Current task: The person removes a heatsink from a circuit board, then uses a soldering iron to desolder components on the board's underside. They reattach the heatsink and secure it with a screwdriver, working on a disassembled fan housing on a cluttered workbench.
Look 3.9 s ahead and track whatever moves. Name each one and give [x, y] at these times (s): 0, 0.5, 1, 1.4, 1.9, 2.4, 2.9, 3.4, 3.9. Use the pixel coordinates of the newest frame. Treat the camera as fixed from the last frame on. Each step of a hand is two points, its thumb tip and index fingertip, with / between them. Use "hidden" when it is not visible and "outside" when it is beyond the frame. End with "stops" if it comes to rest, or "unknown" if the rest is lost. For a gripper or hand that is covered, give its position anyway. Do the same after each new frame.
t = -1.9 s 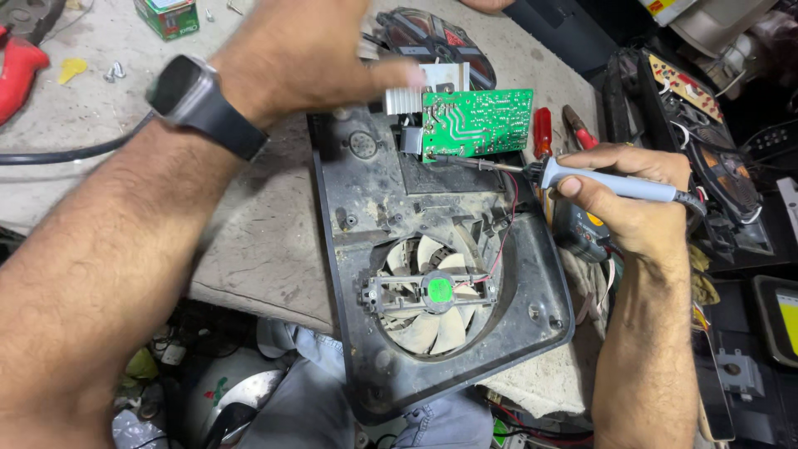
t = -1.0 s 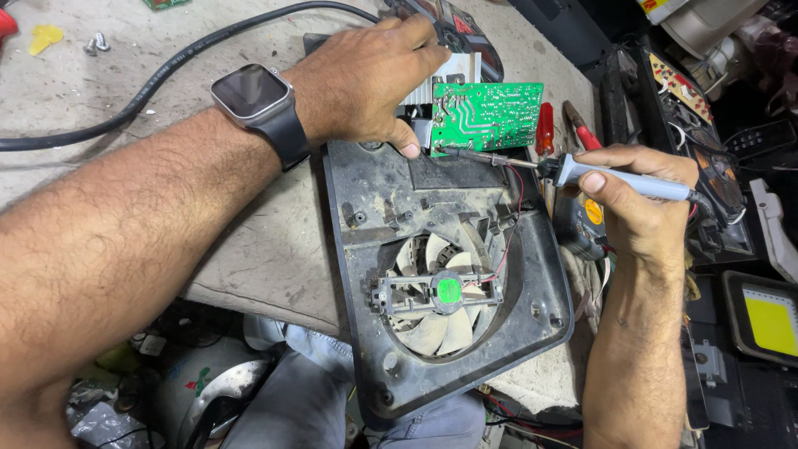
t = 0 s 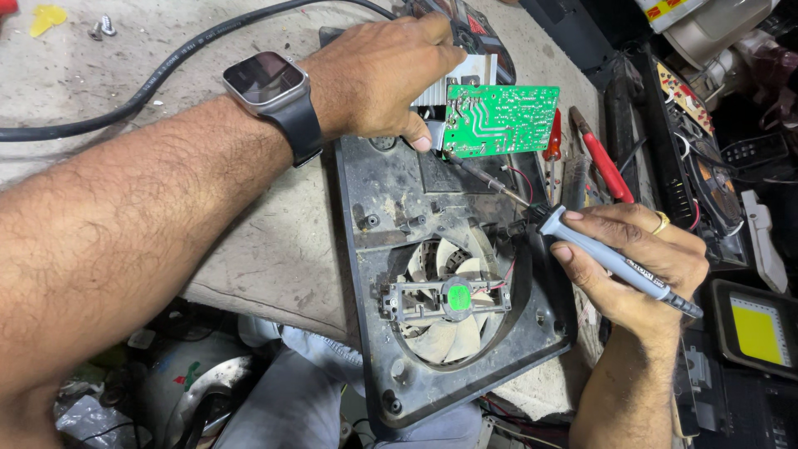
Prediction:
grey-blue soldering iron: [576, 237] [588, 243] [586, 307] [568, 313] [566, 305] [583, 293] [611, 258] stops
left hand: [420, 149]/[461, 52] [422, 147]/[462, 49] [470, 162]/[446, 85] [464, 167]/[426, 99] [463, 166]/[439, 83] [455, 162]/[434, 82] stops
right hand: [555, 247]/[580, 219] [575, 244]/[602, 222] [577, 306]/[607, 298] [549, 313]/[572, 303] [549, 309]/[569, 301] [564, 299]/[582, 300] [598, 281]/[621, 261] [600, 279]/[621, 261] [600, 275]/[624, 251]

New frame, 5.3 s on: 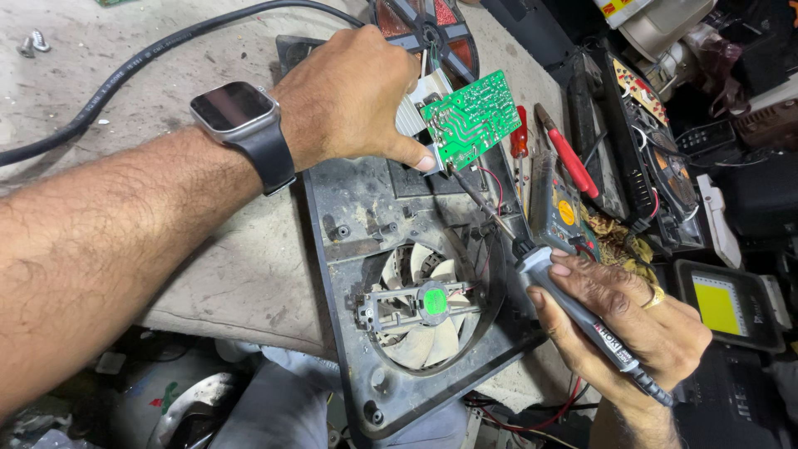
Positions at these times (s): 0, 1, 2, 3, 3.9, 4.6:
grey-blue soldering iron: [546, 277] [554, 265] [539, 287] [562, 288] [539, 291] [569, 286]
left hand: [424, 170]/[391, 90] [417, 177]/[383, 98] [425, 174]/[387, 92] [428, 170]/[379, 102] stops
right hand: [540, 281]/[571, 274] [540, 270]/[572, 244] [528, 287]/[561, 280] [550, 294]/[581, 288] [534, 295]/[561, 283] [560, 294]/[587, 286]

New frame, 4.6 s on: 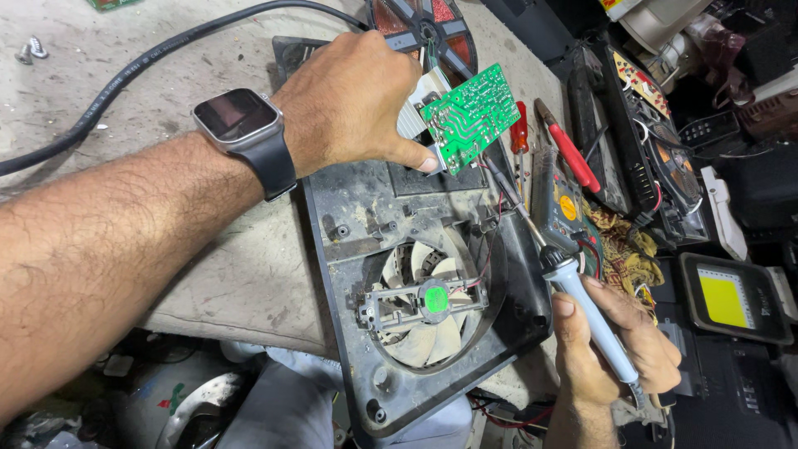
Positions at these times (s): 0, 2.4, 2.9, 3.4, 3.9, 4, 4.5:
grey-blue soldering iron: [570, 282] outside outside [718, 388] [572, 263] [570, 262] [548, 283]
right hand: [562, 289]/[588, 281] outside outside [745, 415]/[731, 407] [582, 273]/[584, 264] [577, 274]/[583, 265] [540, 291]/[557, 282]

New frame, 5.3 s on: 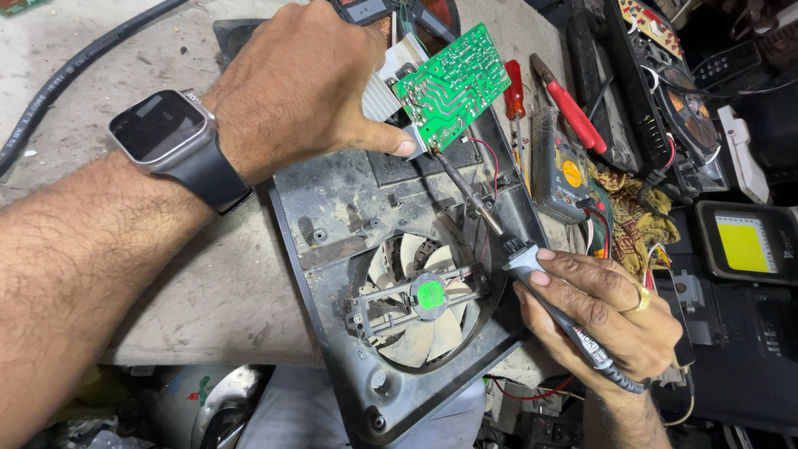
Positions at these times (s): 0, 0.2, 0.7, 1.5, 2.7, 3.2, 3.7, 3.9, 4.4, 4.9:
green circuit board with heatsink: [438, 86] [436, 87] [436, 88] [440, 88] [449, 97] [447, 100] [445, 103] [445, 104] [486, 110] [481, 53]
grey-blue soldering iron: [532, 274] [531, 275] [528, 273] [539, 277] [756, 375] outside outside [636, 421] [624, 401] [624, 401]
left hand: [400, 156]/[362, 62] [398, 157]/[356, 67] [399, 158]/[358, 58] [401, 159]/[364, 54] [382, 136]/[390, 40] unknown
right hand: [524, 281]/[542, 271] [525, 282]/[544, 272] [522, 276]/[538, 266] [530, 285]/[550, 271] [729, 398]/[739, 384] outside outside [631, 417]/[614, 417] [564, 386]/[554, 388] [590, 279]/[594, 273]

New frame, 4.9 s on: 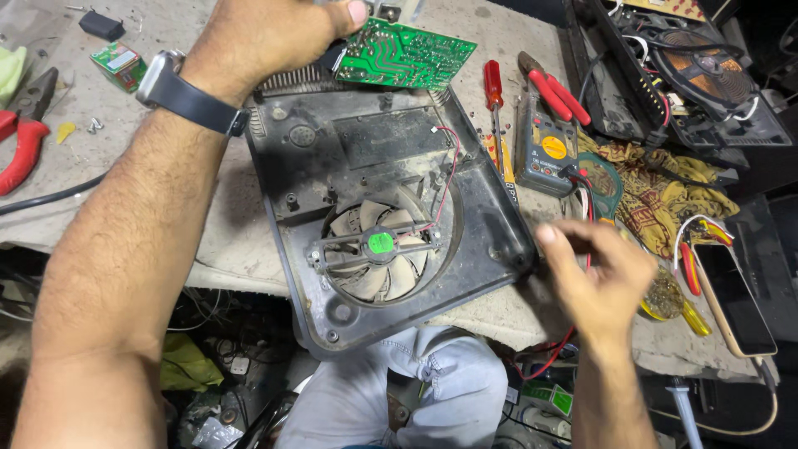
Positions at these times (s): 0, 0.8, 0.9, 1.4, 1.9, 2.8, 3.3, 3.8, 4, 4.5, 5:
green circuit board with heatsink: [393, 50] [381, 83] [383, 83] [392, 110] [399, 134] [389, 127] [391, 121] [386, 133] [382, 138] [391, 132] [377, 129]
red fan wire with white connector: [451, 172] [451, 172] [451, 172] [451, 172] [471, 173] [459, 176] [460, 174] [457, 185] [458, 185] [460, 164] [453, 180]
left hand: [359, 25]/[337, 10] [349, 111]/[344, 75] [352, 104]/[346, 69] [355, 139]/[358, 109] [366, 184]/[368, 149] [364, 181]/[366, 153] [364, 166]/[363, 131] [354, 175]/[347, 156] [356, 174]/[351, 150] [361, 186]/[362, 152] [352, 185]/[354, 162]
right hand: [550, 232]/[558, 227] [464, 112]/[474, 117] [468, 88]/[464, 104] [468, 107]/[479, 97] [485, 124]/[487, 123] [467, 116]/[465, 109] [469, 117]/[460, 105] [439, 143]/[452, 122] [437, 150]/[450, 133] [468, 112]/[464, 94] [451, 118]/[449, 111]

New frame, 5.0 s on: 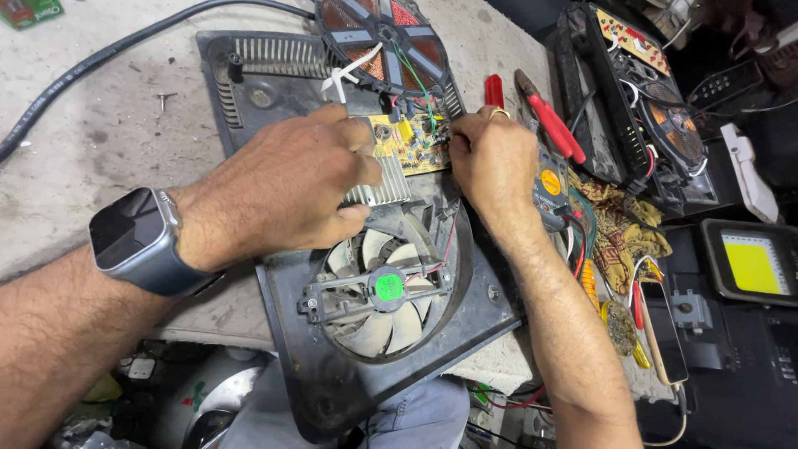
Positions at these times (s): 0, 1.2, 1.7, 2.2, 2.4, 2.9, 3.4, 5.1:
green circuit board with heatsink: [394, 152] [398, 155] [406, 159] [403, 158] [401, 158] [386, 152] [390, 149] [411, 176]
left hand: [355, 215]/[359, 186] [356, 215]/[362, 184] [350, 215]/[384, 178] [353, 216]/[385, 187] [356, 216]/[380, 188] [348, 210]/[369, 191] [346, 210]/[370, 193] [302, 50]/[305, 40]
right hand: [458, 139]/[457, 132] [460, 139]/[461, 132] [475, 143]/[474, 136] [465, 140]/[464, 132] [465, 139]/[462, 132] [458, 143]/[454, 131] [454, 166]/[453, 141] [489, 166]/[519, 165]

